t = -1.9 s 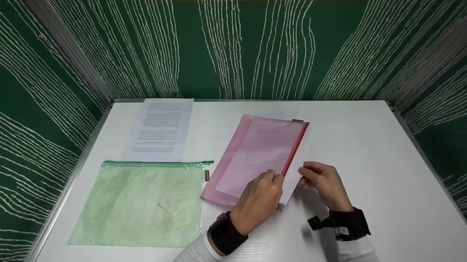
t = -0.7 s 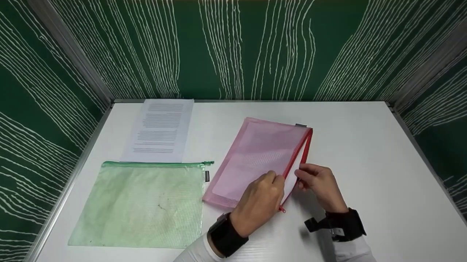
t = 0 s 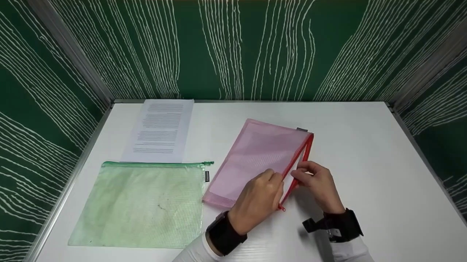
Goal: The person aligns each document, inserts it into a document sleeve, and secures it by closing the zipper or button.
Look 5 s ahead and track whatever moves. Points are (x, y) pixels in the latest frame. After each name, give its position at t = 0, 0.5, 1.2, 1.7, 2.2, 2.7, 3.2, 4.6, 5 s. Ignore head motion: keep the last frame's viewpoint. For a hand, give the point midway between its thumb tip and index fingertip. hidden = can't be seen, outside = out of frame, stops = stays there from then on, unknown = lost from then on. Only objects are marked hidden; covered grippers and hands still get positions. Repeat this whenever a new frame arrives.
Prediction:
pink mesh zipper sleeve: (258, 164) (261, 164) (267, 159) (268, 152) (267, 151) (269, 152) (268, 151) (267, 154) (267, 155)
printed white document: (259, 163) (261, 163) (267, 158) (268, 152) (267, 151) (269, 152) (268, 151) (267, 154) (267, 155)
left hand: (289, 182) (286, 179) (290, 194) (283, 172) (282, 171) (281, 174) (284, 176) stops
right hand: (303, 169) (303, 166) (313, 160) (311, 162) (295, 175) (287, 181) (290, 180) (294, 179) (295, 178)

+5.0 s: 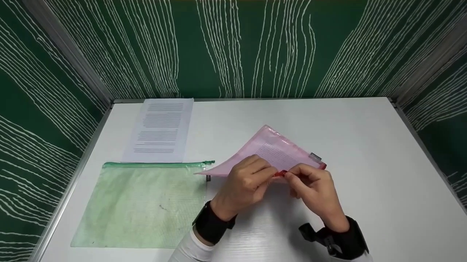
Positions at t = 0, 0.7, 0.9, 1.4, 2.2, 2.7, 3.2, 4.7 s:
left hand: (287, 173) (287, 171) (285, 172) (280, 169) (278, 166) (275, 164) (272, 161) (271, 161)
right hand: (297, 177) (298, 176) (298, 175) (300, 172) (301, 171) (304, 171) (303, 170) (307, 166)

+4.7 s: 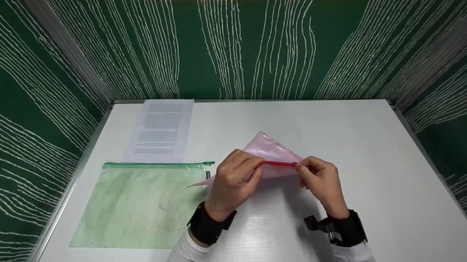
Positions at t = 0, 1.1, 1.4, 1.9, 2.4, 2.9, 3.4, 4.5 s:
left hand: (271, 161) (269, 160) (268, 160) (266, 160) (265, 159) (263, 159) (263, 158) (258, 157)
right hand: (306, 167) (308, 166) (308, 165) (309, 165) (311, 165) (313, 164) (314, 163) (318, 163)

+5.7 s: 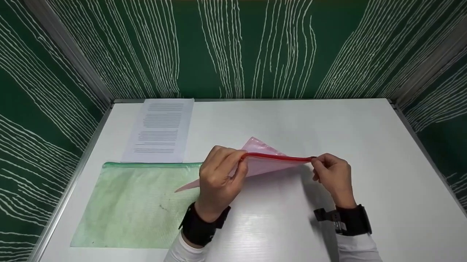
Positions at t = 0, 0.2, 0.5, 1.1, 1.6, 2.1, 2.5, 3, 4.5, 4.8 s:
right hand: (322, 161) (323, 161) (323, 161) (326, 161) (329, 162) (331, 162) (332, 162) (333, 162) (330, 162) (320, 163)

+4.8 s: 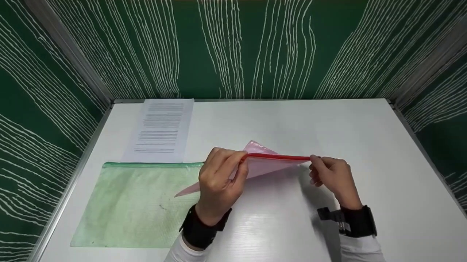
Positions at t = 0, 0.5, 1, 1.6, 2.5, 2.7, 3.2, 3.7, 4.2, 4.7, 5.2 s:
pink mesh zipper sleeve: (258, 160) (261, 161) (266, 171) (279, 171) (294, 150) (294, 152) (291, 148) (287, 126) (290, 128) (298, 125) (304, 130)
printed white document: (258, 162) (261, 161) (266, 170) (279, 169) (294, 146) (294, 148) (291, 145) (286, 123) (289, 125) (297, 123) (302, 128)
left hand: (255, 156) (277, 170) (310, 195) (311, 213) (254, 169) (256, 170) (258, 163) (258, 152) (261, 152) (271, 148) (280, 146)
right hand: (320, 163) (303, 163) (304, 167) (315, 160) (341, 147) (339, 148) (338, 149) (335, 156) (336, 156) (348, 150) (358, 147)

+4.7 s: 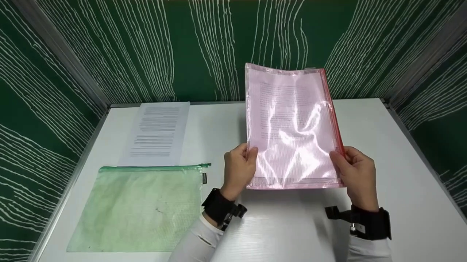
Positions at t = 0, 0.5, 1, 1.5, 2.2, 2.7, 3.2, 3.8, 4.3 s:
pink mesh zipper sleeve: (291, 127) (297, 132) (296, 136) (297, 139) (294, 141) (293, 142) stops
printed white document: (290, 125) (295, 130) (294, 134) (295, 137) (293, 139) (291, 140) stops
left hand: (265, 151) (274, 148) (274, 149) (277, 149) (277, 154) (274, 156) (272, 160) (264, 170) (232, 169)
right hand: (340, 151) (351, 148) (349, 149) (348, 150) (347, 156) (348, 162) (343, 163) (332, 161) (290, 159)

